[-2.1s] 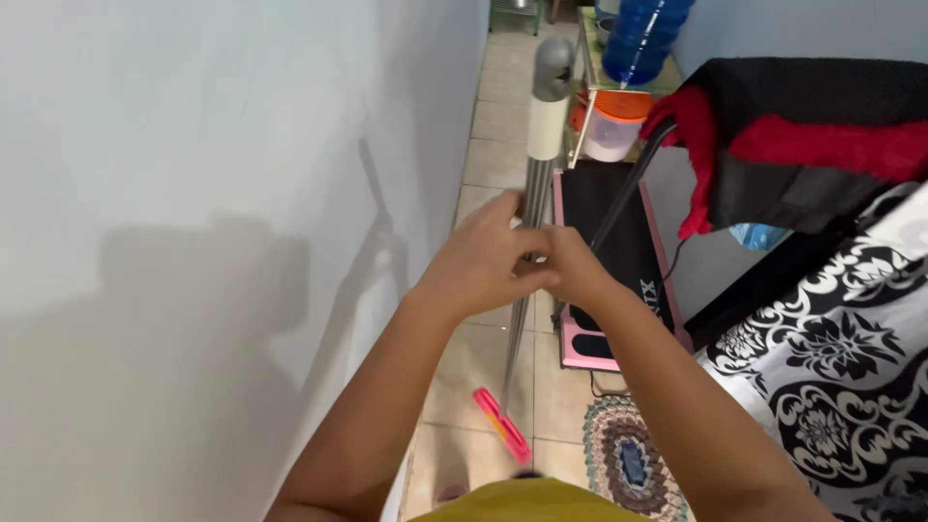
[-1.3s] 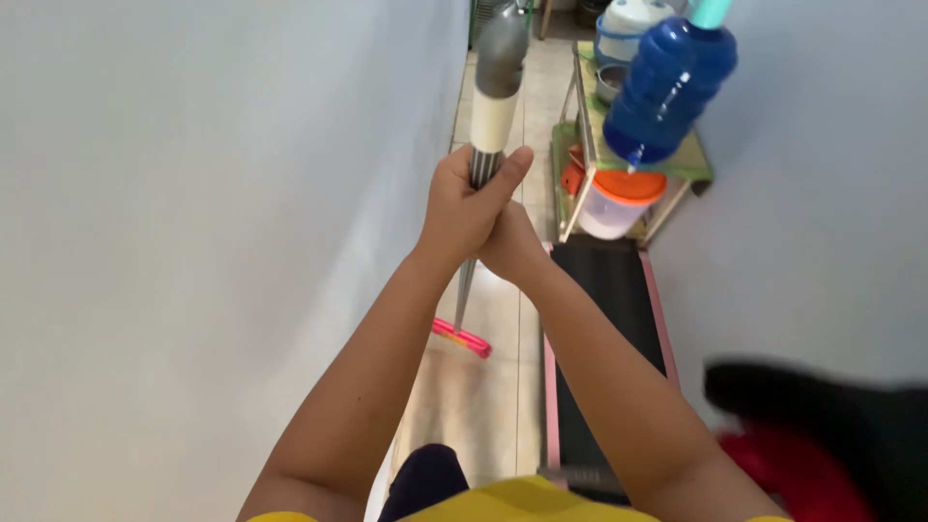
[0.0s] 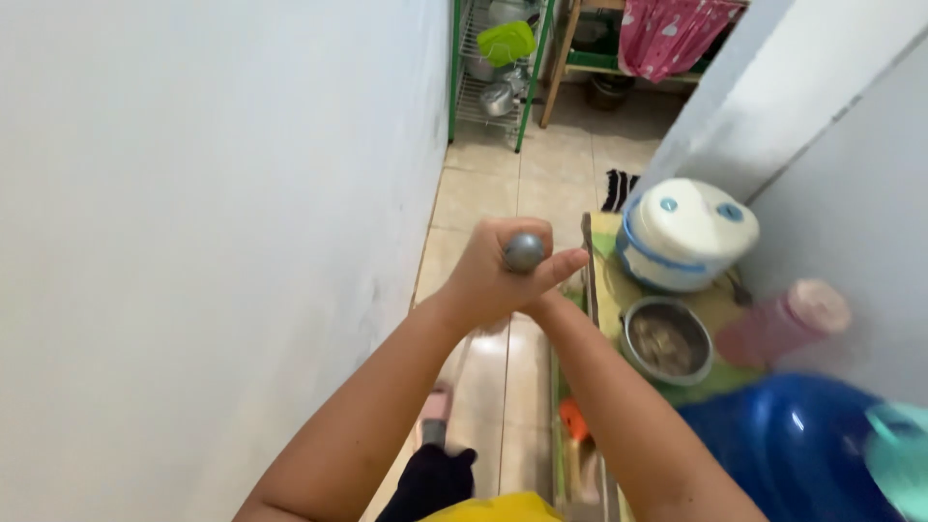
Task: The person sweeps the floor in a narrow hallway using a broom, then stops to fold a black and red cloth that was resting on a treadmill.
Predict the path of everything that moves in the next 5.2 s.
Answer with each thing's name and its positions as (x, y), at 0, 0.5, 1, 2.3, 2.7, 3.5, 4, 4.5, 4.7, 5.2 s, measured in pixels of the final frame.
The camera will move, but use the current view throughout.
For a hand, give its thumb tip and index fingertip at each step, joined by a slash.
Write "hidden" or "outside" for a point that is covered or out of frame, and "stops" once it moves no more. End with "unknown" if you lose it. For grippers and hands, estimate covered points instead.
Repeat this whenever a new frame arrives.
pink broom with grey handle: (510, 283) (534, 120) (573, 40) outside (608, 37) (602, 110) (612, 128) (642, 116) (635, 120) (594, 112)
left hand: (583, 260)/(529, 269) (574, 78)/(552, 91) outside outside outside/(613, 3) (609, 105)/(599, 100) (597, 124)/(597, 128) (640, 115)/(635, 116) (634, 111)/(630, 115) (596, 95)/(584, 99)
right hand: (487, 253)/(491, 261) (518, 131)/(515, 121) (555, 62)/(554, 62) (618, 26)/(610, 26) (596, 64)/(597, 70) (609, 113)/(606, 119) (629, 130)/(625, 134) (647, 125)/(642, 122) (639, 135)/(636, 132) (589, 136)/(586, 134)

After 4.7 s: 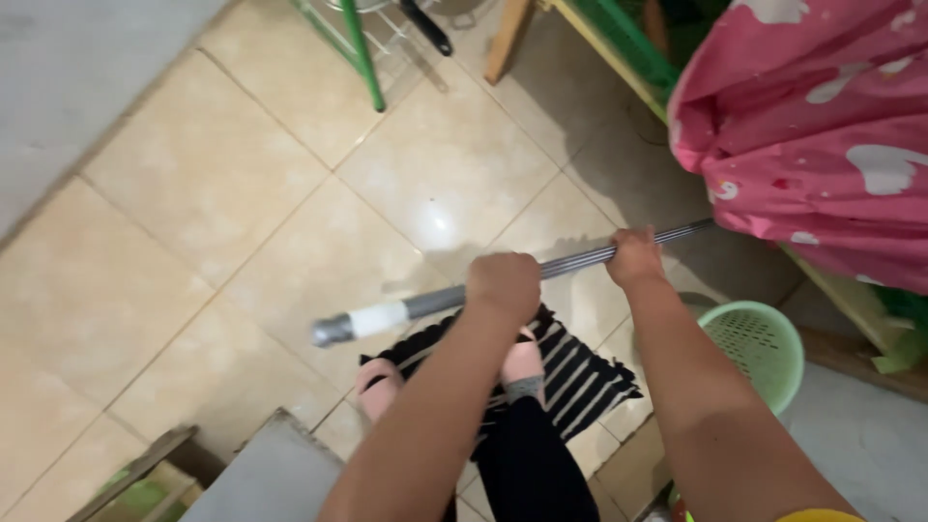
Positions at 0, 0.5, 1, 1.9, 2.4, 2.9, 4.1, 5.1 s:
pink broom with grey handle: (587, 258) (338, 270) (390, 218) (491, 190) (493, 185) (306, 256) (465, 211) (429, 214)
left hand: (528, 290)/(521, 284) (128, 361)/(89, 336) (269, 342)/(234, 347) (450, 274)/(432, 288) (435, 263)/(434, 255) (48, 445)/(55, 413) (421, 290)/(407, 285) (334, 287)/(338, 296)
right hand: (608, 259)/(612, 247) (394, 256)/(399, 240) (458, 186)/(447, 175) (526, 161)/(514, 155) (544, 149)/(531, 138) (347, 227)/(379, 230) (490, 165)/(501, 159) (459, 179)/(454, 178)

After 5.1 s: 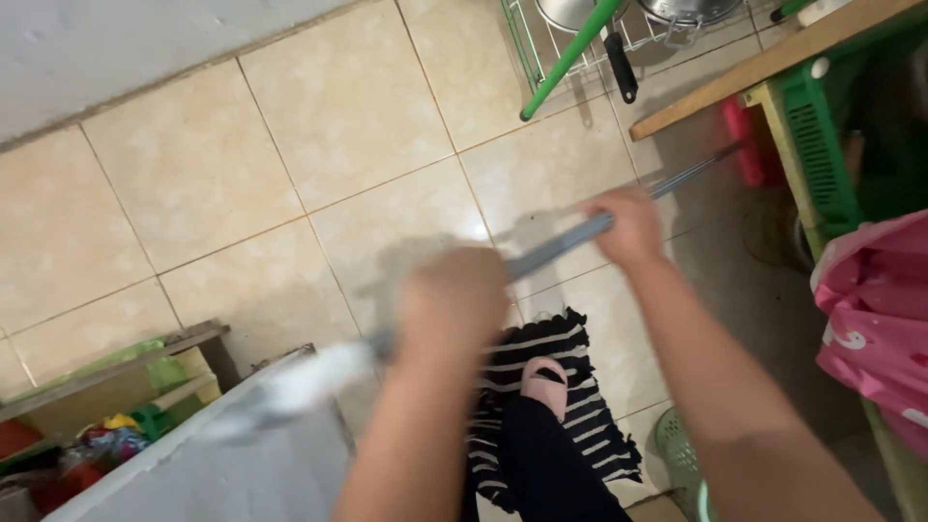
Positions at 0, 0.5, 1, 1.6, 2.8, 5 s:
pink broom with grey handle: (573, 238) (601, 229) (518, 201) (515, 174) (393, 306) hidden
left hand: (487, 272)/(481, 281) (546, 274)/(544, 269) (416, 241)/(423, 239) (378, 206)/(384, 209) unknown
right hand: (593, 213)/(590, 211) (625, 191)/(628, 197) (555, 175)/(570, 190) (570, 150)/(575, 154) (424, 229)/(443, 257) outside/(248, 13)

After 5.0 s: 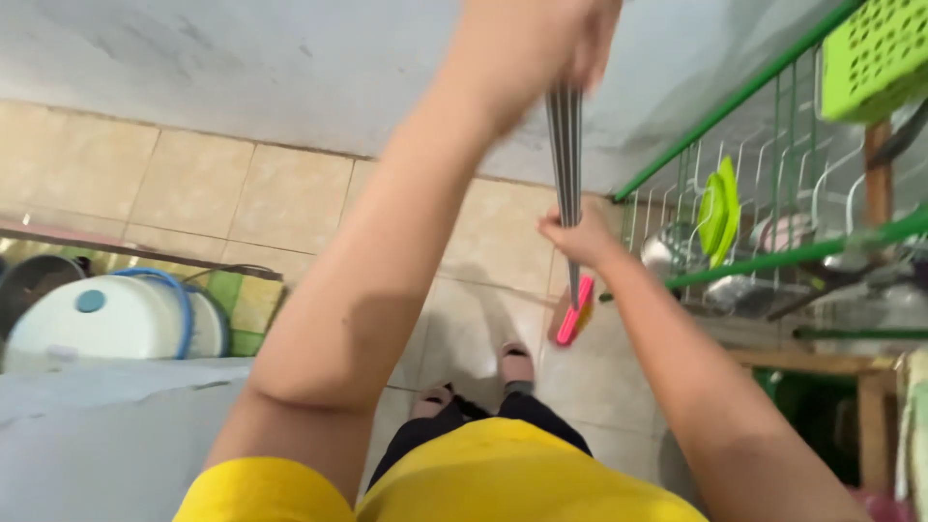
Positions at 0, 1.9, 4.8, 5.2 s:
pink broom with grey handle: (570, 203) (233, 77) outside outside
left hand: outside/(605, 39) outside unknown
right hand: (534, 223)/(543, 231) (264, 158)/(278, 155) outside outside

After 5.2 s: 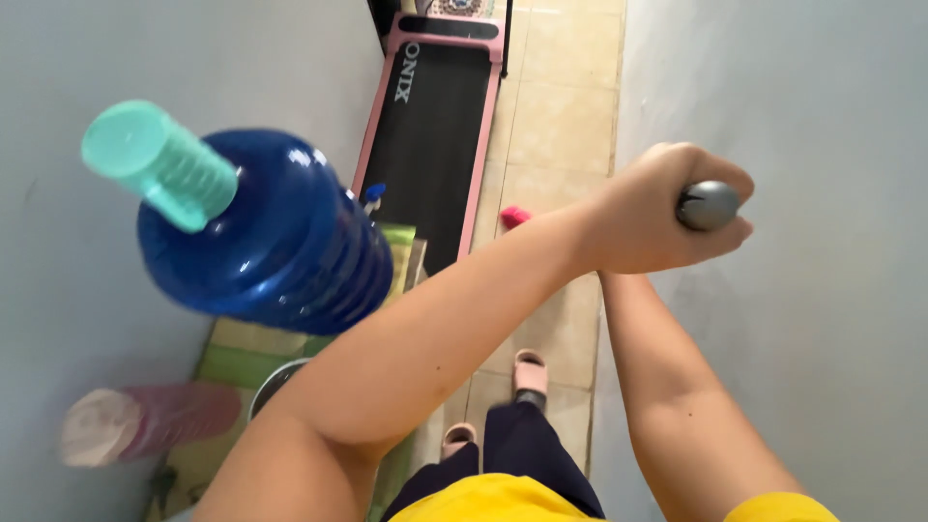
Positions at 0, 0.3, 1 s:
pink broom with grey handle: (609, 218) (642, 153) (618, 51)
left hand: (761, 223)/(739, 200) outside outside
right hand: (558, 191)/(565, 205) (586, 181)/(602, 202) (569, 100)/(573, 118)

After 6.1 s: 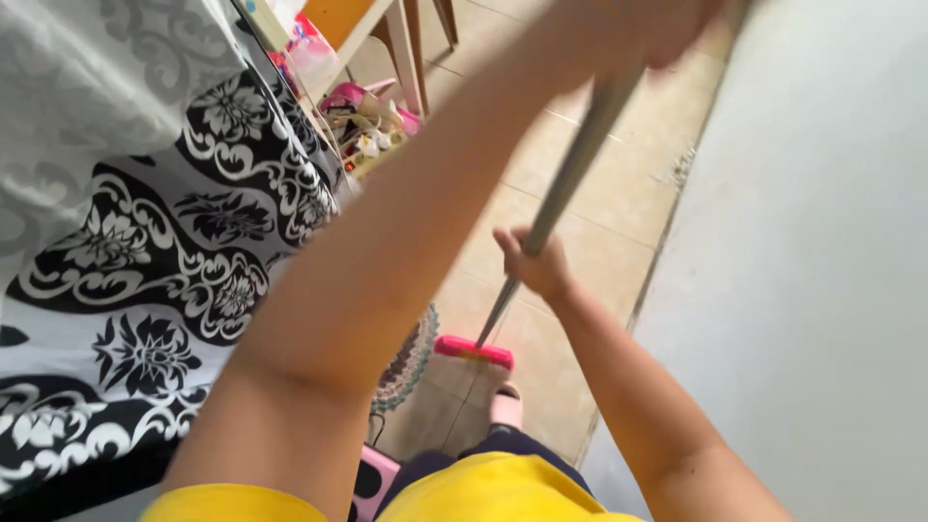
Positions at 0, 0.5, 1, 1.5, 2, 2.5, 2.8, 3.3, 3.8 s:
pink broom with grey handle: (541, 232) (536, 104) (512, 56) (424, 6) (379, 50) (391, 59) (391, 59) hidden hidden
left hand: (744, 13)/(705, 56) outside outside outside outside outside outside (250, 385)/(196, 406) outside
right hand: (505, 231)/(515, 254) (498, 107)/(507, 125) (480, 51)/(485, 56) (408, 10)/(428, 26) (364, 27)/(372, 23) outside outside (238, 352)/(228, 348) outside

